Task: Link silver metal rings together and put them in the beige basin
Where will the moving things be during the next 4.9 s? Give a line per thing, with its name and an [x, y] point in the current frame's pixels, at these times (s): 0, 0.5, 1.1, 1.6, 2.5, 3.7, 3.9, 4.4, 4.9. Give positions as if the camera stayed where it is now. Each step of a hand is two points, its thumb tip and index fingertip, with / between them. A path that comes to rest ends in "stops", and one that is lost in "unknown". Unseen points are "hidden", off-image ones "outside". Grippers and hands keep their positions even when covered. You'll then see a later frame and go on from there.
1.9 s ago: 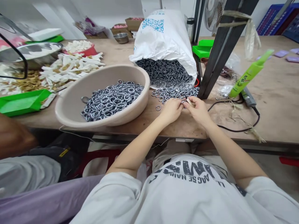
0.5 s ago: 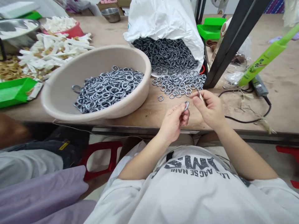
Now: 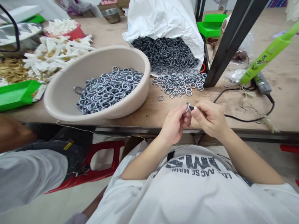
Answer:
small knife with pale handle: [195, 109] [200, 98] [210, 100] [199, 108] [199, 93] [187, 116] [182, 114] [161, 95] [187, 108]
bunch of silver rings: [188, 108] [191, 113] [182, 113] [188, 109] [181, 115] [183, 114] [177, 114] [151, 117] [180, 119]
silver ring: [161, 98] [161, 98] [161, 98] [161, 98] [161, 98] [161, 98] [161, 98] [170, 103] [182, 109]
left hand: [189, 105]/[186, 116] [192, 110]/[188, 121] [184, 108]/[183, 109] [191, 105]/[189, 114] [183, 108]/[184, 119] [183, 107]/[182, 118] [177, 107]/[177, 119] [150, 110]/[154, 106] [181, 107]/[183, 118]
right hand: [191, 111]/[195, 117] [200, 99]/[203, 109] [208, 102]/[208, 102] [191, 109]/[192, 109] [192, 94]/[195, 96] [183, 120]/[192, 126] [179, 114]/[188, 121] [162, 96]/[163, 96] [180, 107]/[183, 111]

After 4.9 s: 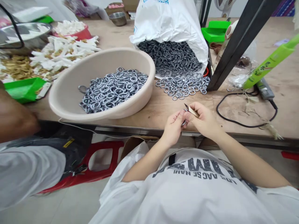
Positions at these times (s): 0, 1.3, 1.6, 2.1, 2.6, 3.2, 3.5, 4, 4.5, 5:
small knife with pale handle: [192, 111] [193, 101] [195, 108] [192, 115] [193, 119] [176, 96] [187, 94] [196, 106] [195, 105] [191, 117]
bunch of silver rings: [184, 121] [177, 117] [186, 119] [187, 118] [188, 121] [167, 119] [167, 114] [186, 119] [186, 121] [184, 122]
left hand: [186, 110]/[187, 120] [179, 106]/[180, 111] [188, 107]/[189, 117] [188, 106]/[188, 116] [191, 108]/[189, 119] [167, 111]/[170, 109] [168, 104]/[170, 108] [189, 107]/[191, 117] [190, 110]/[188, 122] [187, 110]/[186, 119]
right hand: [184, 110]/[186, 113] [188, 104]/[192, 109] [187, 112]/[188, 110] [191, 118]/[195, 121] [190, 122]/[197, 127] [175, 98]/[176, 95] [182, 97]/[187, 98] [188, 106]/[189, 111] [192, 109]/[191, 112] [187, 122]/[197, 127]

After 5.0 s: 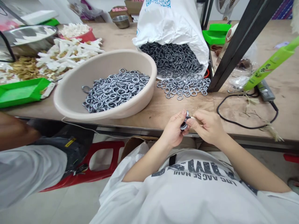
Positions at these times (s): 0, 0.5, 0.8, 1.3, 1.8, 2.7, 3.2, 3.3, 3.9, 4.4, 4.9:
small knife with pale handle: [192, 118] [179, 98] [190, 96] [194, 112] [192, 116] [191, 93] [198, 99] [195, 104] [203, 106] [194, 119] [186, 95]
bunch of silver rings: [185, 123] [168, 120] [171, 120] [185, 125] [186, 125] [177, 123] [179, 120] [182, 118] [187, 126] [186, 126] [174, 125]
silver ring: [180, 98] [182, 101] [183, 102] [186, 112] [188, 113] hidden hidden hidden hidden hidden hidden
silver ring: hidden hidden hidden hidden hidden hidden [189, 104] [189, 107] [191, 115] [190, 114] hidden
left hand: [188, 110]/[187, 119] [169, 109]/[174, 111] [170, 106]/[178, 112] [185, 108]/[189, 119] [188, 110]/[189, 120] [180, 111]/[182, 110] [184, 106]/[185, 108] [188, 108]/[188, 112] [192, 111]/[191, 120] [192, 112]/[190, 120] [178, 113]/[179, 109]
right hand: [188, 122]/[197, 128] [177, 100]/[180, 97] [180, 98]/[182, 104] [185, 115]/[185, 111] [190, 120]/[196, 125] [190, 95]/[192, 92] [189, 100]/[189, 105] [190, 106]/[191, 111] [195, 110]/[195, 112] [191, 121]/[196, 127] [185, 97]/[186, 95]

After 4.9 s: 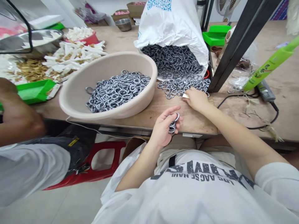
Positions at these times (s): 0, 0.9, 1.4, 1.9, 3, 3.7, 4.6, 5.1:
small knife with pale handle: [185, 96] [198, 109] [208, 100] [198, 93] [199, 114] [207, 98] [201, 109] [194, 119]
bunch of silver rings: [173, 125] [186, 123] [194, 135] hidden hidden hidden hidden hidden
bunch of silver rings: hidden hidden hidden hidden [195, 114] [194, 121] [192, 120] [188, 121]
left hand: [177, 113]/[179, 109] [190, 112]/[190, 120] [196, 122]/[194, 131] unknown
right hand: [185, 98]/[186, 95] [195, 111]/[196, 118] [202, 101]/[204, 110] [196, 96]/[199, 91] [196, 117]/[198, 121] [204, 98]/[209, 96] [196, 111]/[193, 115] [191, 121]/[198, 125]

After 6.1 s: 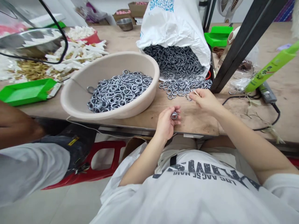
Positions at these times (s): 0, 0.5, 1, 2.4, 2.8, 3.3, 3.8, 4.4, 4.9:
small knife with pale handle: [196, 93] [199, 108] [197, 101] [201, 109] [201, 108] [198, 114] [192, 118] [191, 94] [199, 111]
bunch of silver rings: [174, 115] [189, 121] [190, 124] [190, 121] [192, 121] [192, 122] [186, 122] [178, 120] [190, 121]
silver ring: hidden hidden hidden [192, 96] [192, 96] [192, 96] [192, 96] [193, 104] [194, 110]
left hand: [177, 107]/[180, 107] [191, 111]/[190, 123] [191, 115]/[191, 127] [189, 107]/[194, 118] [194, 110]/[193, 122] [195, 113]/[193, 124] [190, 112]/[188, 122] [183, 112]/[185, 109] [193, 109]/[193, 119]
right hand: [188, 95]/[191, 101] [195, 112]/[197, 118] [194, 101]/[199, 109] [193, 109]/[191, 109] [196, 110]/[192, 110] [196, 115]/[201, 122] [190, 122]/[197, 128] [190, 98]/[192, 99] [194, 112]/[195, 111]

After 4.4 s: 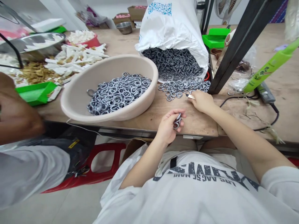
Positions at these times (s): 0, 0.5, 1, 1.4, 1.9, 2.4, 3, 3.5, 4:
small knife with pale handle: [190, 96] [197, 112] [194, 120] [198, 93] [189, 93] [198, 114] [199, 117] [193, 121] [193, 121]
bunch of silver rings: [177, 121] [189, 122] [189, 122] [183, 123] [177, 119] [188, 121] [189, 124] stops
silver ring: [191, 105] [192, 112] [192, 115] hidden hidden hidden hidden hidden hidden
left hand: [182, 113]/[183, 111] [191, 110]/[192, 120] [191, 112]/[191, 121] [185, 113]/[185, 122] [177, 107]/[180, 111] [189, 108]/[191, 115] [190, 111]/[192, 122] [189, 110]/[189, 120] [190, 111]/[189, 121]
right hand: [189, 99]/[191, 100] [192, 114]/[194, 112] [191, 124]/[195, 131] [193, 96]/[198, 93] [188, 94]/[191, 92] [190, 116]/[191, 115] [188, 123]/[189, 114] [192, 124]/[197, 128] [190, 124]/[196, 131]

